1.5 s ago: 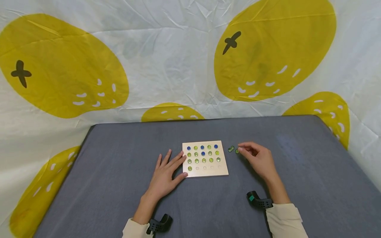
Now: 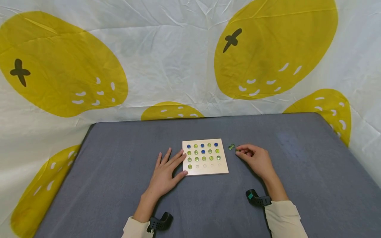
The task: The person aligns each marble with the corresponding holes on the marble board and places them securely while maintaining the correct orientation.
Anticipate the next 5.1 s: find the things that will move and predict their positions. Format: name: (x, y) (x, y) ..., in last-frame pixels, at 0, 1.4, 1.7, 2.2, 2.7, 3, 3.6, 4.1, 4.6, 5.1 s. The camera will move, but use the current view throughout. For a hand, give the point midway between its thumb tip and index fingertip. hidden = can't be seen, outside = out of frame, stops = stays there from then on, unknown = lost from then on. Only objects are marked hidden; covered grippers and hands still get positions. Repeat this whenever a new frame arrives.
green glass marble: (237, 151) (236, 153) (236, 153) (236, 153) (236, 153) (236, 152) (236, 151) (230, 150) (220, 153) (210, 157)
right hand: (241, 152) (239, 154) (239, 154) (239, 155) (239, 154) (239, 154) (239, 152) (233, 151) (223, 154) (213, 159)

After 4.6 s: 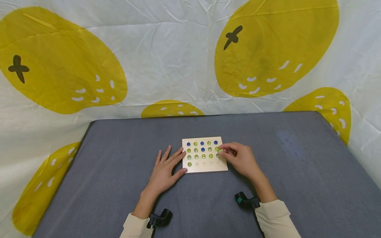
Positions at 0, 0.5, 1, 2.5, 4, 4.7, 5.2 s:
green glass marble: (220, 151) (209, 155) (199, 160) hidden (197, 164) stops
right hand: (223, 152) (212, 157) (202, 162) unknown

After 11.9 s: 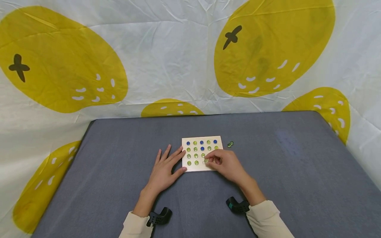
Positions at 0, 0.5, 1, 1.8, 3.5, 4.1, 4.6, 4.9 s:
right hand: (209, 163) (207, 165) (208, 166) (207, 165) (234, 146) (233, 149) stops

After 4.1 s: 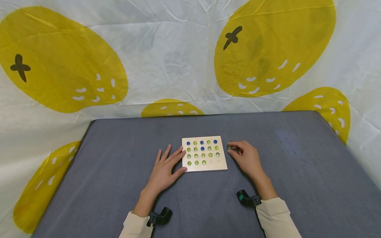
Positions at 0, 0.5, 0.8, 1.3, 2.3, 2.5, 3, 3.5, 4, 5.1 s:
green glass marble: (229, 147) (230, 148) (229, 148) (229, 150) (226, 150) (224, 152) (220, 154) (215, 159) (213, 162) (212, 163)
right hand: (232, 148) (232, 150) (233, 150) (233, 151) (230, 152) (228, 154) (223, 157) (219, 162) (216, 164) (216, 165)

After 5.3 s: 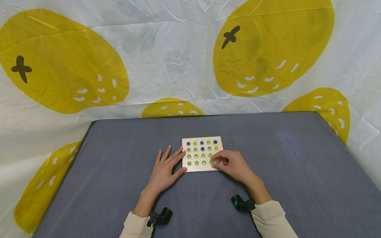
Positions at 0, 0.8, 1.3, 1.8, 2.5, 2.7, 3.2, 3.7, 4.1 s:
right hand: (216, 164) (216, 163) (219, 158) (231, 147) (238, 144) (239, 144) (238, 145) stops

